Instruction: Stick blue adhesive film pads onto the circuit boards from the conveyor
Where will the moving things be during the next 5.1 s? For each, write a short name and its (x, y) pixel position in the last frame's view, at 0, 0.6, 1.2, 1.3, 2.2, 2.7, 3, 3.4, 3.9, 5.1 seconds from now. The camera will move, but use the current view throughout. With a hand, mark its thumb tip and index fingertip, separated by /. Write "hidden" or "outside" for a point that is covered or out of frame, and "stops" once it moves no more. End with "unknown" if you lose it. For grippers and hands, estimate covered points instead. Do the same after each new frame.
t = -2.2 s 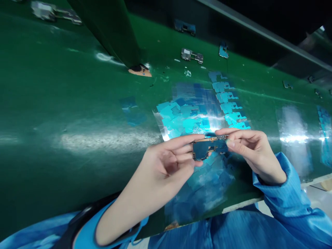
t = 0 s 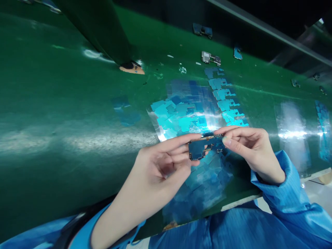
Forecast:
notched circuit board: (206, 147) (207, 144) (210, 144) (211, 145) (224, 76) (206, 31) stops
notched circuit board: (211, 59) (211, 59) (211, 59) (211, 59) (211, 59) (238, 63) (242, 57) (164, 141) (154, 174) (157, 172)
notched circuit board: (129, 16) (129, 16) (129, 16) (129, 16) (129, 16) (129, 16) (129, 16) (129, 16) (160, 40) (147, 80)
blue adhesive film pad: (205, 147) (206, 144) (209, 144) (210, 144) (223, 75) (206, 31) stops
left hand: (201, 160)/(205, 138) (203, 156)/(202, 138) (200, 152)/(198, 136) (199, 153)/(198, 136) (190, 139)/(192, 135) (184, 138)/(191, 133) (181, 134)/(187, 131) (183, 123)/(188, 125) (196, 137)/(192, 135) (183, 125)/(181, 130)
right hand: (222, 141)/(223, 146) (221, 141)/(224, 147) (221, 141)/(223, 141) (224, 138)/(225, 137) (225, 79)/(223, 85) (240, 61)/(239, 57) (241, 60)/(240, 59) (177, 120)/(182, 112) (165, 43)/(163, 37) (206, 155)/(198, 129)

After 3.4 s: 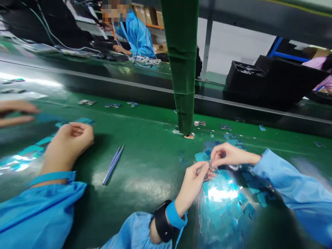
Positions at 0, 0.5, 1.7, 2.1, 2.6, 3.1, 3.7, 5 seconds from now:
notched circuit board: (210, 168) (210, 178) (205, 184) (212, 199) (207, 192) (217, 202) (208, 186) (226, 172)
notched circuit board: (200, 124) (201, 124) (194, 142) stops
blue adhesive film pad: hidden hidden hidden (223, 166) (223, 166) (227, 176) (241, 185) (233, 185)
clear plastic backing sheet: (224, 196) (224, 196) (224, 196) (225, 201) (221, 192) (222, 202) (217, 194) (217, 194)
left hand: (214, 165)/(215, 168) (220, 174)/(217, 175) (213, 166)/(210, 171) (218, 171)/(214, 186) (216, 175)/(211, 185) (224, 183)/(222, 199) (212, 166)/(207, 161) (225, 180)/(220, 173)
right hand: (210, 164)/(211, 159) (203, 124)/(202, 121) (227, 196)/(220, 172) (232, 182)/(228, 172) (229, 208)/(221, 186) (229, 187)/(226, 186) (247, 182)/(247, 188) (245, 181)/(245, 179)

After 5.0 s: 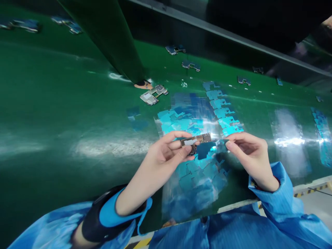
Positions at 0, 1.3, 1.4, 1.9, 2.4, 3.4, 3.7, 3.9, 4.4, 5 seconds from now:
notched circuit board: (196, 142) (186, 143) (187, 144) (188, 148) (188, 148) (52, 114) (61, 112) (66, 111) (73, 108) (69, 110)
blue adhesive film pad: (210, 149) (217, 183) (201, 200) (166, 208) (170, 214) (214, 157) (213, 160) stops
left hand: (198, 148)/(193, 136) (187, 142)/(184, 137) (188, 143)/(185, 138) (191, 147)/(188, 144) (191, 143)/(186, 138) (32, 110)/(42, 103) (65, 108)/(61, 108) (68, 108)/(63, 108) (61, 102)/(60, 105) (34, 106)/(45, 101)
right hand: (226, 144)/(226, 143) (220, 166)/(223, 167) (212, 182)/(213, 186) (181, 197)/(185, 203) (186, 198)/(191, 202) (223, 156)/(224, 155) stops

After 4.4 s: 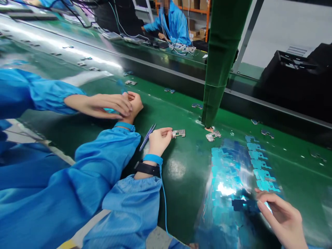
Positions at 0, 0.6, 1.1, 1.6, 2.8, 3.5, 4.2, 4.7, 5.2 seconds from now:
notched circuit board: (213, 135) (213, 135) (213, 135) (213, 135) (213, 135) (221, 135) (263, 184) (264, 194) (263, 198)
blue adhesive film pad: (245, 205) (244, 205) (258, 202) (263, 209) (259, 206) (264, 206) (275, 199) (265, 200) (264, 200)
left hand: (175, 130)/(173, 130) (169, 130)/(172, 129) (208, 148)/(210, 148) (240, 130)/(238, 126) (221, 144)/(221, 148) (224, 139)/(222, 136) (260, 183)/(260, 177) (259, 198)/(264, 188) (262, 207)/(264, 191)
right hand: (258, 207)/(259, 208) (257, 206)/(259, 207) (272, 206)/(274, 207) (281, 213)/(277, 215) (274, 214)/(274, 212) (278, 220)/(281, 214) (290, 205)/(290, 212) (281, 204)/(283, 208) (278, 203)/(279, 206)

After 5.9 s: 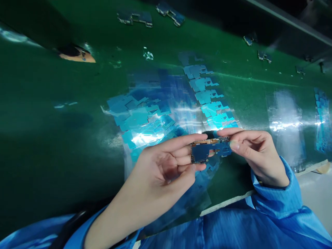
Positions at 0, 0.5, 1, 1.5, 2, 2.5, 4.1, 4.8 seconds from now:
notched circuit board: (210, 150) (210, 150) (210, 150) (210, 150) (208, 149) (202, 147) (244, 61) (255, 63)
blue adhesive film pad: (210, 151) (210, 151) (210, 151) (210, 151) (208, 150) (201, 148) (244, 61) (255, 63)
clear plastic backing sheet: (154, 144) (154, 144) (154, 144) (154, 144) (154, 144) (154, 144) (154, 144) (155, 176)
left hand: (206, 163)/(210, 137) (205, 163)/(210, 136) (208, 162)/(209, 136) (210, 157)/(208, 137) (207, 157)/(208, 137) (205, 155)/(204, 136) (101, 98)/(119, 99) (86, 89)/(76, 123)
right hand: (228, 144)/(230, 148) (229, 144)/(230, 147) (228, 144)/(230, 147) (228, 144)/(229, 147) (226, 145)/(227, 147) (224, 146)/(229, 142) (259, 31)/(255, 35) (181, 138)/(172, 128)

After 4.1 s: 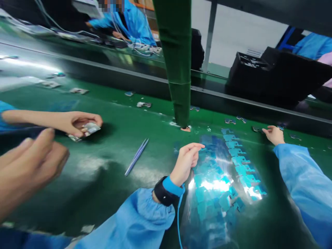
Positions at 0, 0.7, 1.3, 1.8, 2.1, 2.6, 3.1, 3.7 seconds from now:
notched circuit board: (258, 130) (267, 132) stops
blue adhesive film pad: (258, 130) (267, 132) stops
blue adhesive film pad: hidden (209, 151) (216, 161) (232, 152) (288, 189) outside outside (274, 226)
clear plastic backing sheet: (215, 190) (211, 188) (214, 192) (231, 200) (287, 231) outside outside outside
left hand: (203, 148)/(204, 148) (200, 145)/(196, 155) (211, 154)/(212, 164) (229, 167)/(229, 159) (275, 198)/(278, 191) (326, 195)/(324, 192) (331, 187)/(331, 195) (261, 221)/(263, 247)
right hand: (262, 122)/(260, 122) (220, 174)/(215, 167) (222, 167)/(217, 157) (235, 190)/(231, 156) (290, 190)/(276, 186) outside outside (280, 219)/(271, 192)

